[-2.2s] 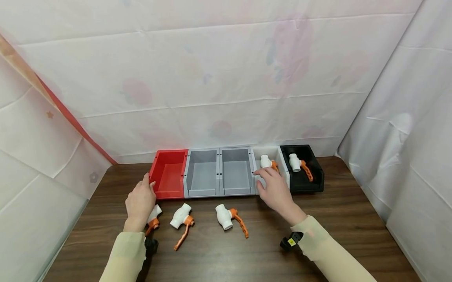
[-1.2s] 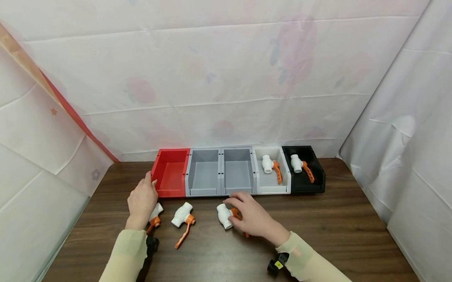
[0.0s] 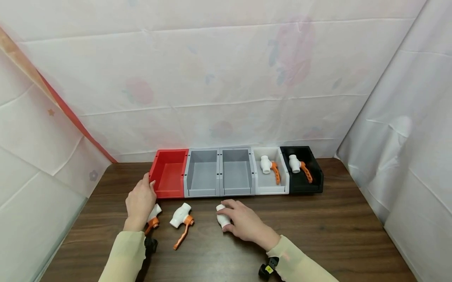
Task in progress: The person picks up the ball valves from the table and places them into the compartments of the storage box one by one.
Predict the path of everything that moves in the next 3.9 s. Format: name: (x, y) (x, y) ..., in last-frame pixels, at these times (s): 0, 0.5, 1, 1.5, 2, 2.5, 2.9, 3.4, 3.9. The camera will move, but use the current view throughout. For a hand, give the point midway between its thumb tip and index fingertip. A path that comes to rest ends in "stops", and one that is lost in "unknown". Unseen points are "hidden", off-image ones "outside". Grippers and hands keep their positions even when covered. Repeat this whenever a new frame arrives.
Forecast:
white ball valve with orange handle: (227, 216) (226, 217) (226, 217) (226, 217) (228, 218) (230, 211) (235, 201) (235, 187) (234, 176)
right hand: (213, 222) (213, 222) (215, 221) (214, 222) (217, 222) (219, 214) (223, 204) (223, 190) (223, 179)

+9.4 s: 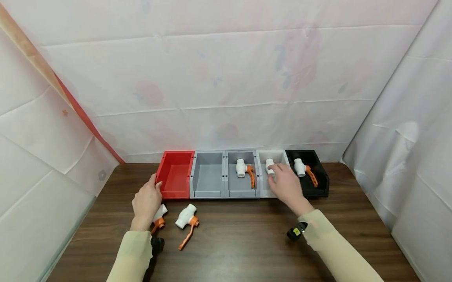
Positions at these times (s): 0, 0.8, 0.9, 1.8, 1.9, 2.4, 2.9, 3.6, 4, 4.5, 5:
right hand: (263, 172) (319, 180) (320, 180) (324, 176) (322, 175) stops

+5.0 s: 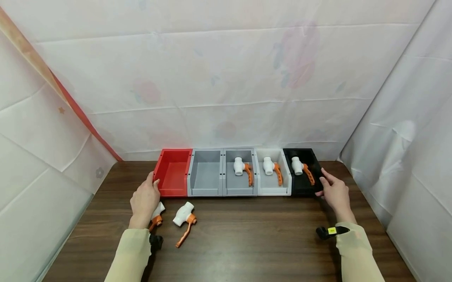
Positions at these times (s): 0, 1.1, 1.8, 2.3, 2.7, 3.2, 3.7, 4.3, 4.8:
left hand: (149, 177) (149, 178) (149, 178) (146, 185) (144, 195) (162, 198) (174, 205) (182, 211) (182, 213)

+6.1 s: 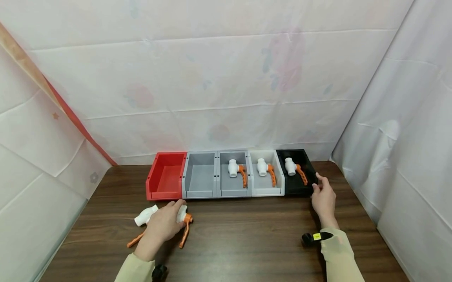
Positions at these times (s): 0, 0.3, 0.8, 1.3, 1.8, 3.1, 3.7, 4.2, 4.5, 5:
white ball valve with orange handle: (182, 215) (183, 214) (186, 209) (190, 199) (193, 187) (201, 167) (205, 165) stops
left hand: (178, 217) (178, 215) (181, 210) (185, 198) (189, 186) (194, 166) (199, 163) (198, 163) (197, 162) (199, 166)

